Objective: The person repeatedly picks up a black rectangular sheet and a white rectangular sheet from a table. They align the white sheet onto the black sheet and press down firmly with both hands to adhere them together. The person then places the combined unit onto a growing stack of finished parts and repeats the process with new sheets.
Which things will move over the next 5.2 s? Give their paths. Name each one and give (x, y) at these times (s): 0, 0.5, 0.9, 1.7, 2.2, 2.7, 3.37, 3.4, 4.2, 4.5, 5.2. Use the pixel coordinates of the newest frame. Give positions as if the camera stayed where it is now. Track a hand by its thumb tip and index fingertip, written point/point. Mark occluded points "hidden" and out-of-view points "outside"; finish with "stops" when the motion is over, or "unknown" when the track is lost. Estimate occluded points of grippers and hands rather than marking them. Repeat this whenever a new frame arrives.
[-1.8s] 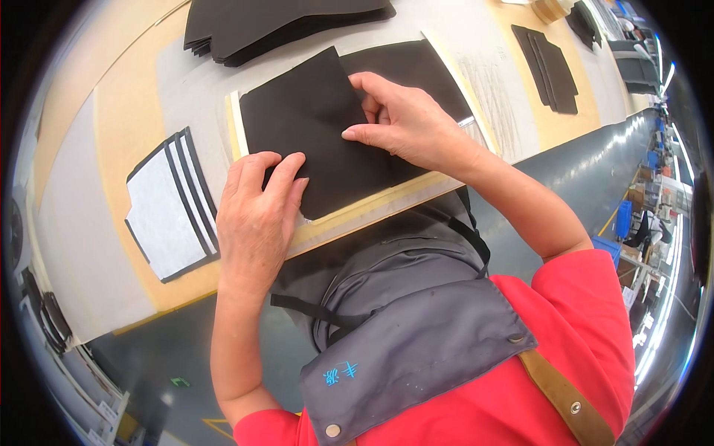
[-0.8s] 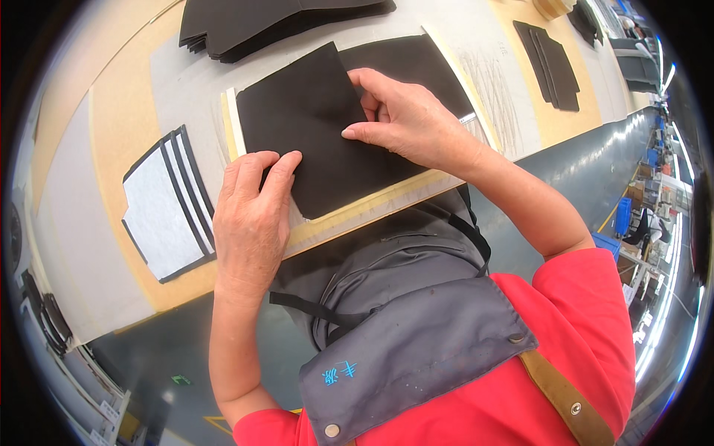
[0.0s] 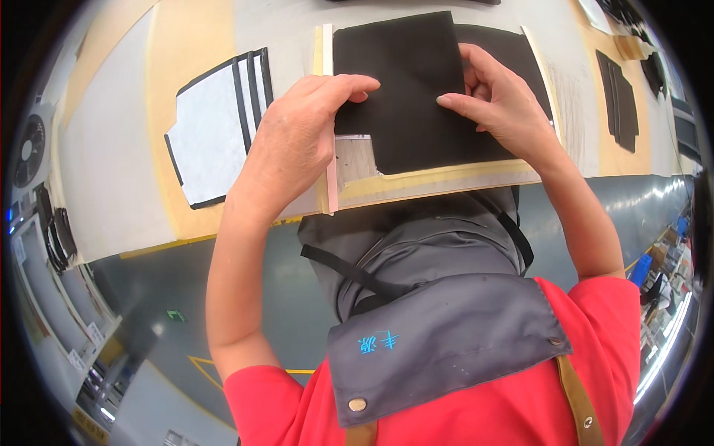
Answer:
black notched sheet: (402, 91) (398, 85) (400, 84) (400, 86) (390, 84) (392, 78) stops
left hand: (329, 101)/(367, 83) (375, 128)/(386, 98) (369, 129)/(387, 100) (371, 141)/(391, 109) (373, 148)/(393, 114) (412, 83)/(440, 57) (441, 88)/(449, 53) (441, 89)/(449, 52) (419, 160)/(445, 145) (412, 168)/(446, 150) (419, 174)/(458, 157)
right hand: (444, 98)/(449, 57) (436, 103)/(446, 54) (439, 100)/(446, 55) (471, 99)/(466, 63) (465, 109)/(453, 72) (459, 107)/(450, 75) (485, 151)/(453, 131) (486, 152)/(454, 134) (491, 168)/(470, 163) (495, 168)/(473, 164) (498, 169)/(476, 160)

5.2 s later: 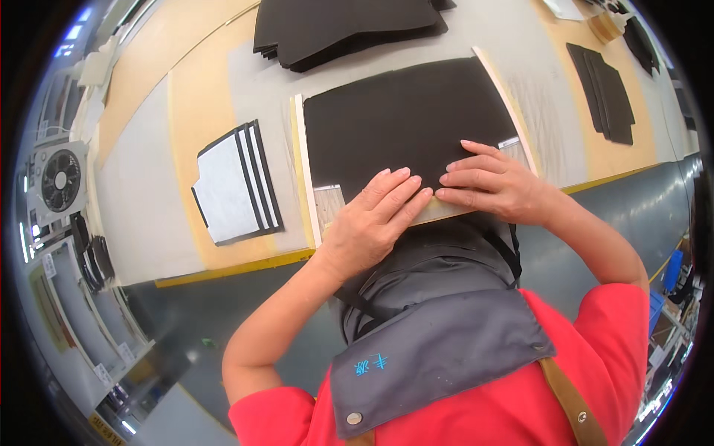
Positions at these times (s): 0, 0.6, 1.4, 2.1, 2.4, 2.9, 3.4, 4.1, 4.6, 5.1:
black notched sheet: (357, 134) (357, 134) (357, 134) (357, 134) (357, 134) (357, 134) (342, 128) (299, 37) (318, 21) (295, 26)
black notched sheet: (452, 117) (452, 117) (452, 117) (452, 117) (452, 117) (452, 117) (449, 108) outside outside outside
left hand: (395, 210)/(427, 191) (421, 244)/(427, 198) (404, 202)/(418, 150) (405, 120)/(399, 86) (398, 114)/(398, 81) (402, 122)/(392, 79) (434, 154)/(422, 100) (275, 41)/(268, 34) (346, 10)/outside (341, 46)/(344, 26)
right hand: (473, 195)/(444, 191) (414, 225)/(383, 161) (412, 139)/(396, 80) (419, 164)/(403, 128) (435, 212)/(406, 177) (466, 89)/(459, 63) (451, 63)/(456, 51) outside (496, 21)/outside (611, 100)/(619, 104)

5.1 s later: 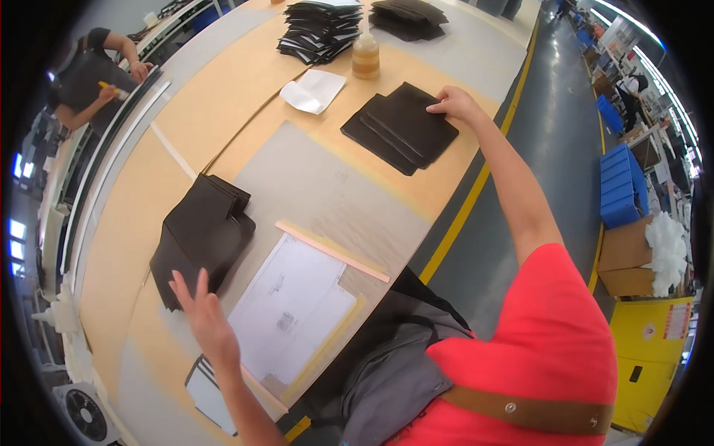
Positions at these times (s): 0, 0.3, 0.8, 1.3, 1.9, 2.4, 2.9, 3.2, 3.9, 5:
black notched sheet: (415, 120) (409, 107) (390, 108) (386, 121) (542, 96) (543, 115) (356, 176) (304, 285) (294, 294) (305, 289)
black notched sheet: hidden hidden (376, 152) (393, 160) (300, 121) (418, 125) stops
left hand: (207, 294)/(203, 272) (247, 339)/(237, 319) (316, 340)/(308, 325) (367, 155)/(314, 144) (282, 134)/(274, 116) (379, 102)/(340, 86) (327, 217)/(306, 191) (285, 301)/(253, 282) (272, 308)/(225, 288) (310, 279)/(308, 257)
right hand: (426, 107)/(436, 100) (437, 74)/(445, 69) (409, 49)/(402, 39) (388, 77)/(388, 66) (591, 79)/(588, 67) (580, 96)/(577, 88) (382, 132)/(376, 125) (338, 258)/(330, 239) (327, 264)/(320, 253) (360, 256)/(347, 246)

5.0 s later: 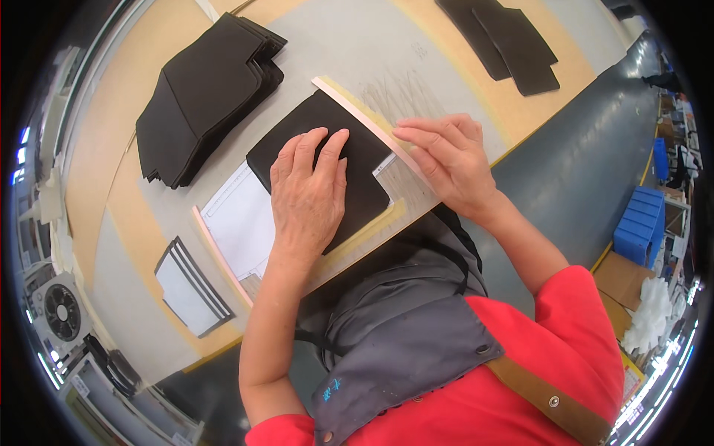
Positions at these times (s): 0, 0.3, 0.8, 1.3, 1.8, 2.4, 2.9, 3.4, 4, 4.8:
black notched sheet: (329, 173) (330, 172) (331, 174) (297, 151) stops
black sheet with white backing: (185, 293) (185, 293) (185, 293) (185, 293) (185, 293) (187, 299) (151, 311) (149, 358) (227, 229) (269, 214)
left hand: (336, 162)/(343, 133) (336, 162)/(343, 133) (337, 143)/(334, 110) (344, 139)/(330, 102) (212, 324)/(196, 308) (224, 320)/(200, 308) (159, 333)/(160, 328) (151, 377)/(139, 380) (216, 263)/(191, 238) (240, 241)/(215, 217)
right hand: (411, 152)/(401, 134) (406, 160)/(394, 145) (401, 179)/(381, 161) (415, 165)/(388, 145) (255, 281)/(229, 290) (176, 270)/(185, 289) (221, 291)/(219, 284) (156, 343)/(119, 336) (238, 235)/(227, 203) (266, 212)/(269, 193)

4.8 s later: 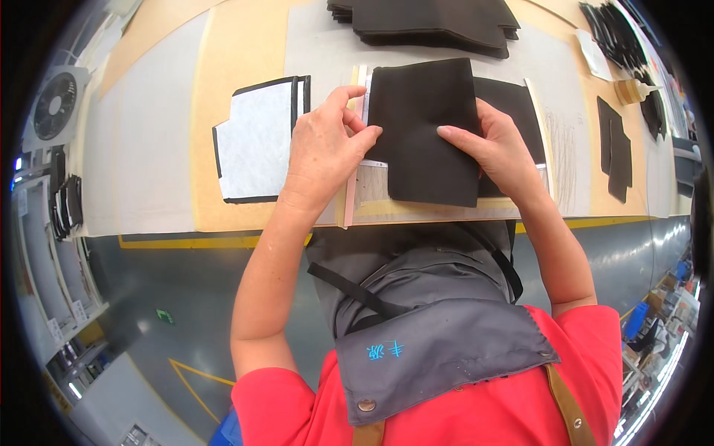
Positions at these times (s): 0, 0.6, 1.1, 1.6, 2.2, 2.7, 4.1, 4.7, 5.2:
left hand: (373, 131)/(361, 93) (335, 139)/(354, 125) (346, 146)/(367, 134) (347, 148)/(368, 134) (365, 149)/(368, 135) (362, 144)/(367, 135) stops
right hand: (443, 127)/(441, 116) (439, 122)/(442, 118) (438, 121)/(441, 117) (438, 119)/(437, 111) (438, 120)/(438, 113) (438, 121)/(440, 115) (448, 138)/(459, 110) stops

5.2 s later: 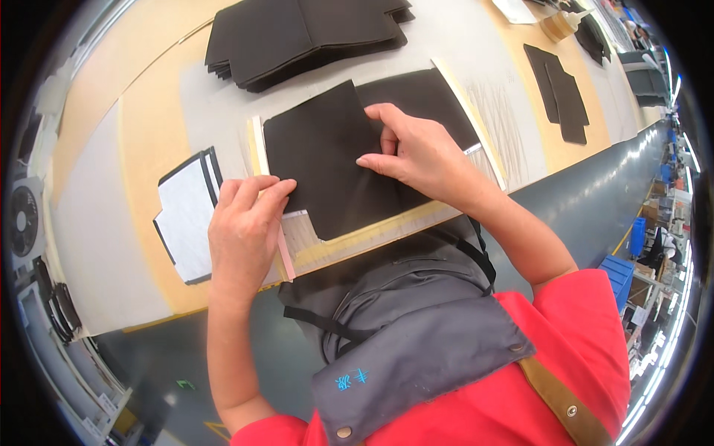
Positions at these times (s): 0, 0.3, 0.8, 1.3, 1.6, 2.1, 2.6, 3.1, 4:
black sheet with white backing: (329, 159) (331, 164) (327, 167) (330, 168) (324, 168) (319, 169) (320, 164) (331, 192) (331, 192)
left hand: (278, 199)/(284, 183) (279, 202)/(286, 186) (282, 209)/(289, 190) (278, 219)/(290, 192) (274, 220)/(289, 193) (274, 217)/(287, 192) (278, 212)/(284, 190) (274, 213)/(280, 189) (335, 138)/(354, 107)
right hand: (366, 162)/(369, 116) (378, 153)/(381, 114) (379, 159)/(364, 122) (386, 149)/(375, 119) (378, 157)/(365, 129) (379, 157)/(363, 133) (379, 160)/(365, 137) (385, 184)/(366, 148) (393, 170)/(371, 154)

